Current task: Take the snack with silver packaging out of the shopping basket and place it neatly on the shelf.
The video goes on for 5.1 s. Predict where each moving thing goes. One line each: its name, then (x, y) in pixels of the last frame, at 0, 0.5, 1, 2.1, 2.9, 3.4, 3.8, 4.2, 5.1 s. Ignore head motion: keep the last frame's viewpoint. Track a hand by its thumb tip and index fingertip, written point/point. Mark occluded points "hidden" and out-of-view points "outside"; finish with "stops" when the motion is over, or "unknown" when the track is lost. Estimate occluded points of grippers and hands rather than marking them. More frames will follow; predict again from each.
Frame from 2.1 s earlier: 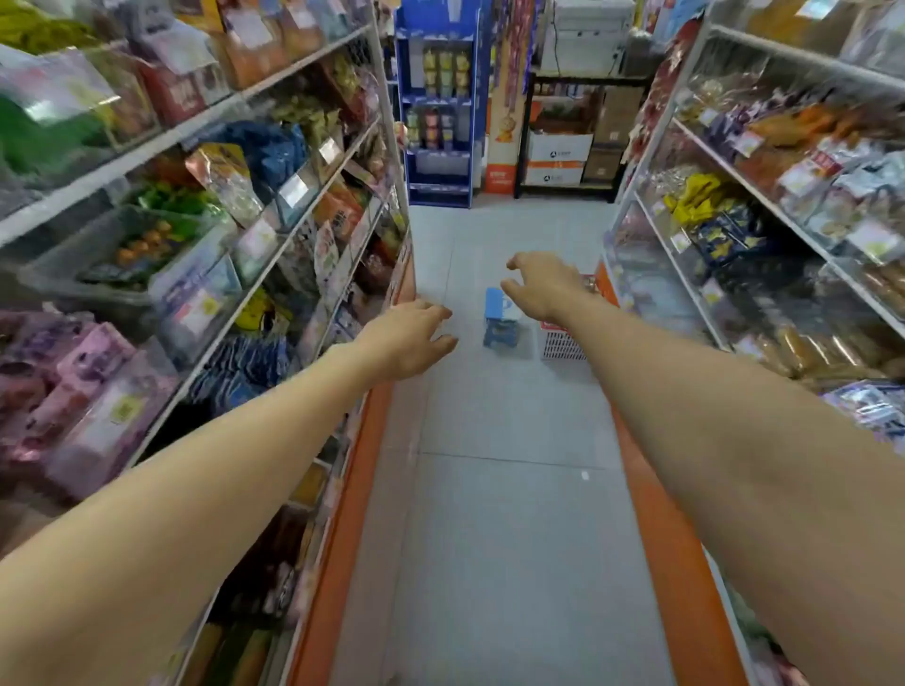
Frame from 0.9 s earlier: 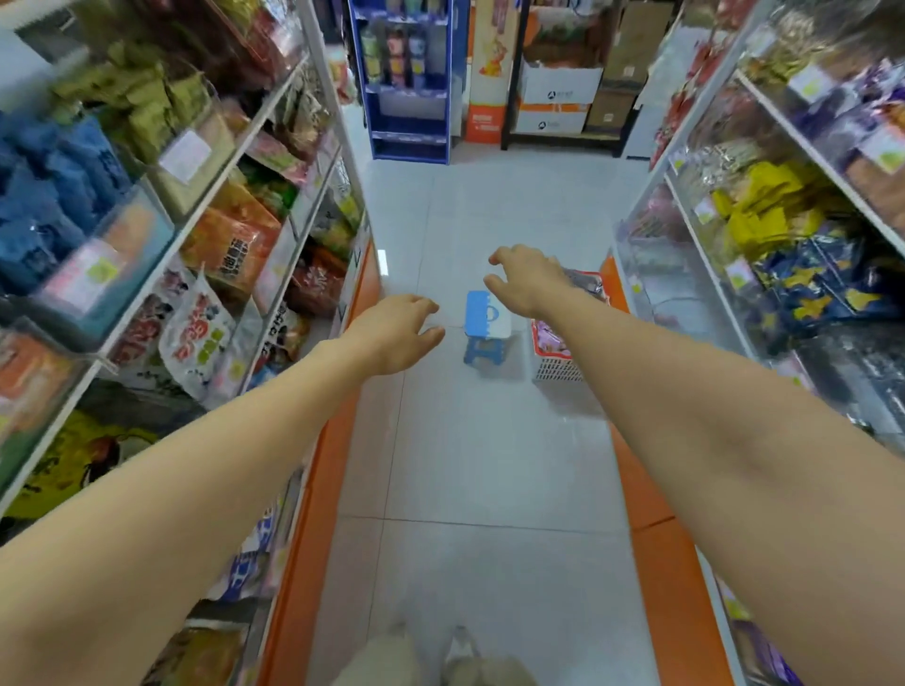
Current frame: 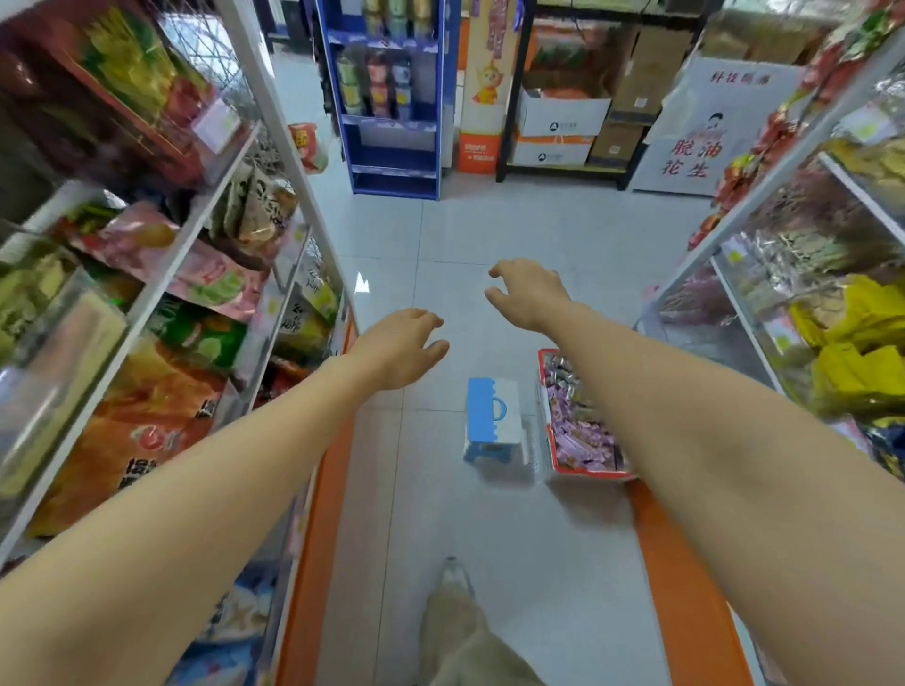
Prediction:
long silver and yellow snack pack: hidden hidden hidden hidden (603, 420) (603, 420) (603, 420) (621, 396) (677, 318)
left hand: (447, 338)/(439, 314) (429, 226)/(425, 216) (447, 168)/(447, 166) (587, 152)/(597, 158) (629, 312)/(631, 317) (602, 367)/(614, 372) (591, 380)/(608, 382) (616, 372)/(615, 379) (643, 304)/(662, 305)
right hand: (491, 285)/(495, 269) (467, 199)/(471, 192) (483, 151)/(489, 150) (629, 168)/(640, 173) (679, 343)/(687, 352) (627, 397)/(634, 403) (595, 413)/(610, 424) (601, 391)/(621, 397) (656, 312)/(673, 316)

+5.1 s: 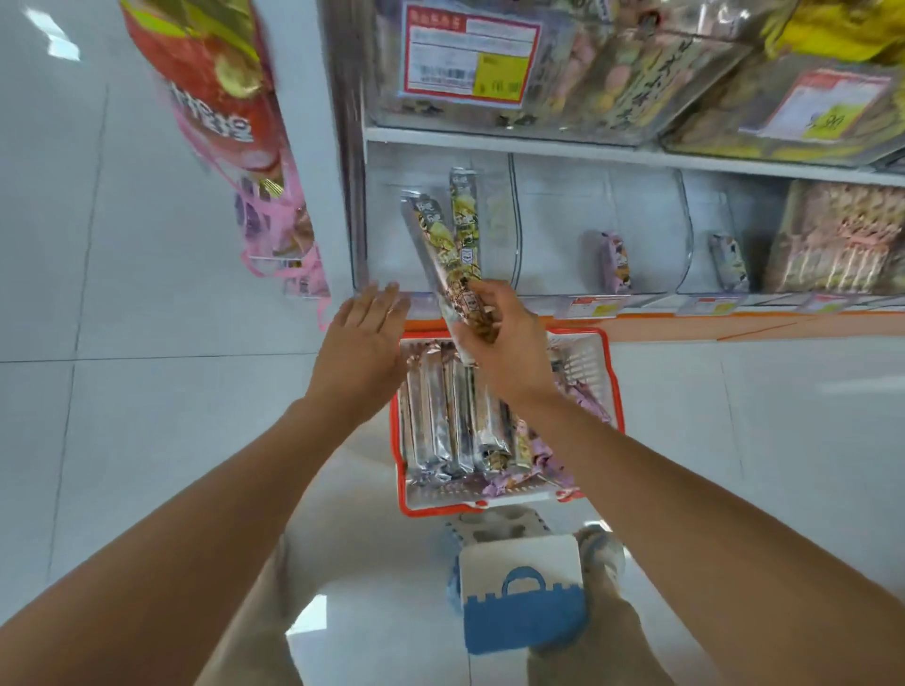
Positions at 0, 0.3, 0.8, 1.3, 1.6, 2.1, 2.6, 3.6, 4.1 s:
long silver and yellow snack pack: (450, 265) (436, 205) (446, 220) (439, 231) (439, 221) stops
long silver and yellow snack pack: (520, 436) (520, 436) (520, 436) (520, 436) (520, 436) (516, 393) (523, 378) (411, 223) (409, 230)
left hand: (410, 339)/(405, 287) (360, 336)/(375, 281) (364, 337)/(375, 284) (366, 334)/(379, 285) (430, 405)/(450, 353) (461, 458)/(469, 418) (440, 410)/(439, 364) (373, 319)/(383, 283) (387, 321)/(387, 291)
right hand: (455, 322)/(470, 284) (427, 238)/(446, 217) (440, 253)/(452, 234) (440, 254)/(436, 242) (487, 313)/(474, 305) (508, 441)/(518, 415) (526, 436)/(536, 400) (406, 254)/(417, 222) (406, 261)/(413, 237)

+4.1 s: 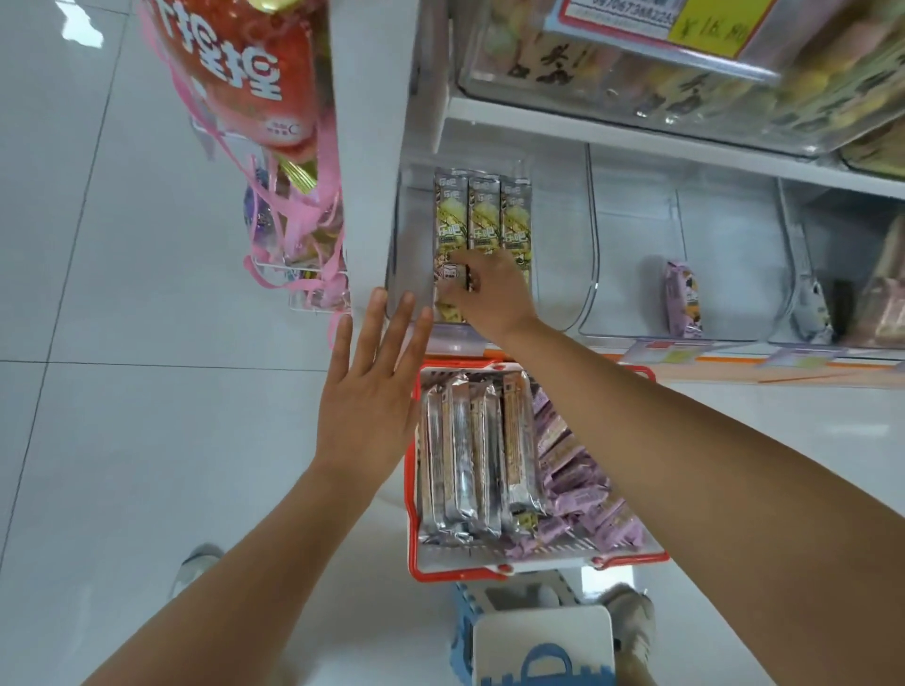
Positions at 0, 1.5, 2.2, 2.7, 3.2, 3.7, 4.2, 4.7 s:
long silver and yellow snack pack: (519, 446) (517, 447) (474, 426) (471, 393) (458, 249) (421, 243) (416, 243) (421, 268)
left hand: (424, 360)/(420, 318) (492, 443)/(504, 451) (465, 417)/(457, 417) (452, 381)/(434, 377) (426, 381)/(416, 308) (379, 387)/(403, 323) (406, 378)/(405, 327) (460, 538)/(472, 477)
right hand: (444, 281)/(451, 251) (551, 497)/(550, 496) (491, 514)/(504, 435) (495, 481)/(496, 398) (452, 290)/(474, 243) (394, 258)/(401, 230) (432, 278)/(414, 267) (560, 412)/(543, 406)

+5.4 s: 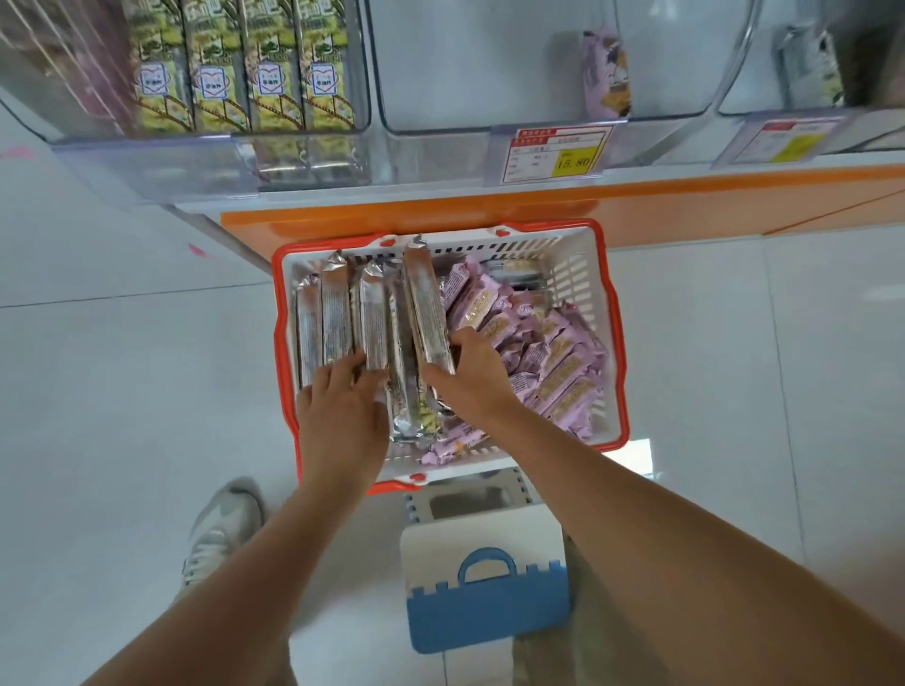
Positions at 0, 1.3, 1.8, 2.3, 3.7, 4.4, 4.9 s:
long silver and yellow snack pack: (427, 322) outside outside (327, 18) (331, 10) stops
long silver and yellow snack pack: hidden (418, 358) (418, 358) (418, 358) (428, 348) (298, 301) outside
left hand: (371, 405)/(381, 373) (95, 239)/(39, 82) (129, 282)/(116, 165) (132, 281)/(104, 157) (343, 452)/(349, 392) (299, 290)/(292, 310) (134, 276)/(118, 204)
right hand: (425, 363)/(450, 333) (230, 84)/outside (234, 21)/outside (281, 63)/(292, 13) (425, 409)/(443, 394) (319, 428)/(340, 327) (154, 74)/outside

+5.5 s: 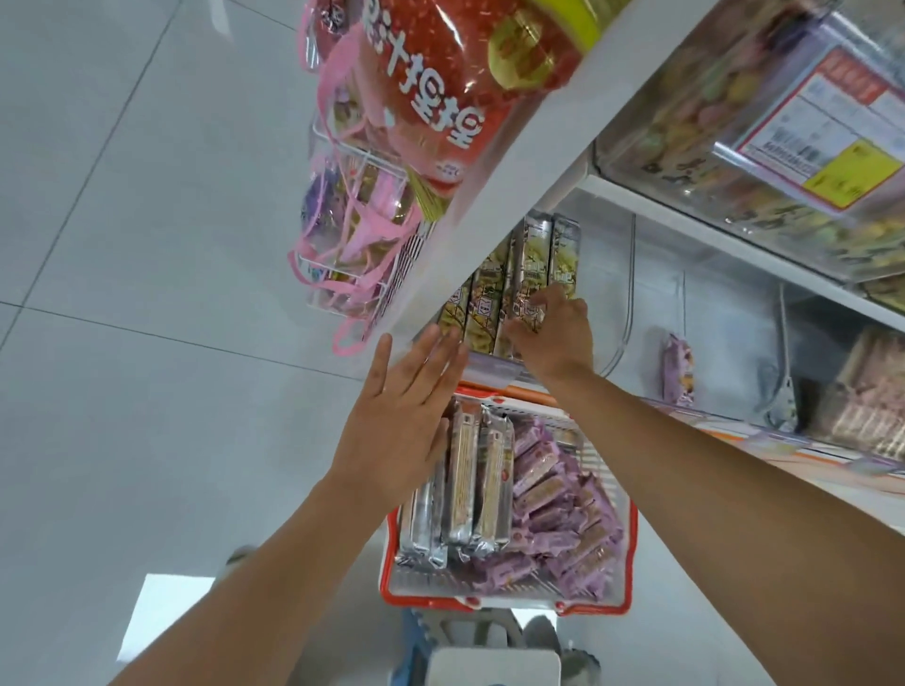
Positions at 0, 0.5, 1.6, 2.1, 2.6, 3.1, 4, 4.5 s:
long silver and yellow snack pack: (493, 481) (493, 481) (507, 479) (522, 485) (522, 505) (543, 356) (498, 277) (495, 268)
left hand: (442, 410)/(455, 343) (460, 439)/(476, 374) (470, 529)/(477, 477) (512, 487)/(512, 496) (524, 475)/(501, 476) (477, 423)/(487, 390) (444, 422)/(455, 354) (464, 515)/(476, 464)
right hand: (511, 319)/(532, 301) (547, 357)/(542, 335) (491, 521)/(503, 513) (551, 541)/(529, 517) (535, 566)/(544, 488) (550, 407)/(568, 369) (491, 317)/(497, 292) (515, 485)/(519, 470)

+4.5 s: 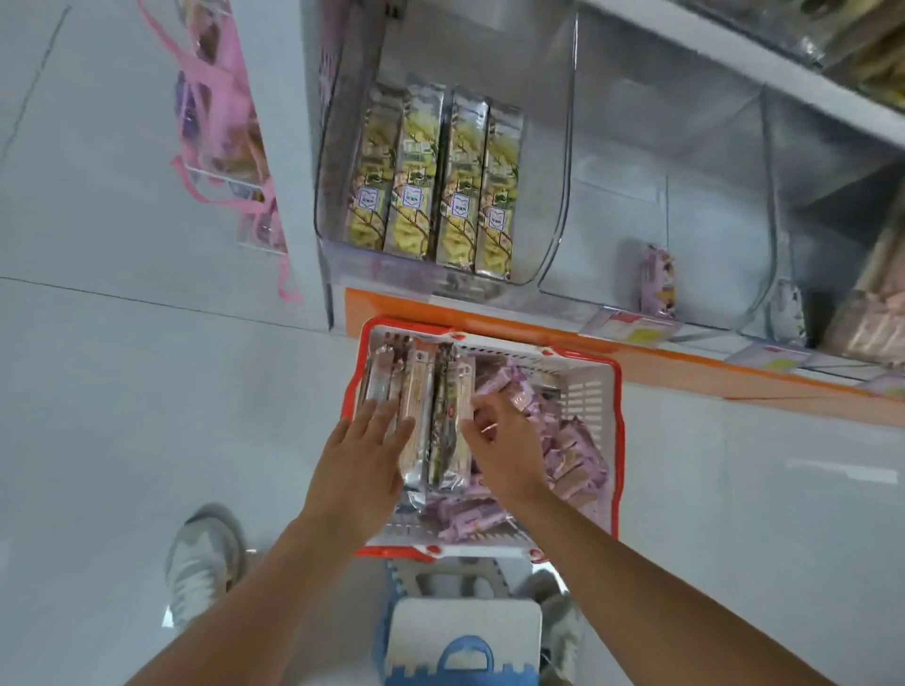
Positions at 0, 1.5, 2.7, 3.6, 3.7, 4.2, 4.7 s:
long silver and yellow snack pack: (457, 421) (430, 414) (384, 175) (361, 158) stops
left hand: (401, 453)/(416, 397) (442, 383)/(420, 396) (294, 284)/(328, 256) (401, 443)/(411, 390) (412, 452)/(415, 402) (411, 460)/(408, 438) (479, 413)/(466, 417)
right hand: (462, 418)/(469, 403) (437, 495)/(457, 416) (350, 171)/(374, 161) (466, 411)/(468, 400) (457, 436)/(470, 420) (425, 448)/(449, 438) (474, 489)/(478, 444)

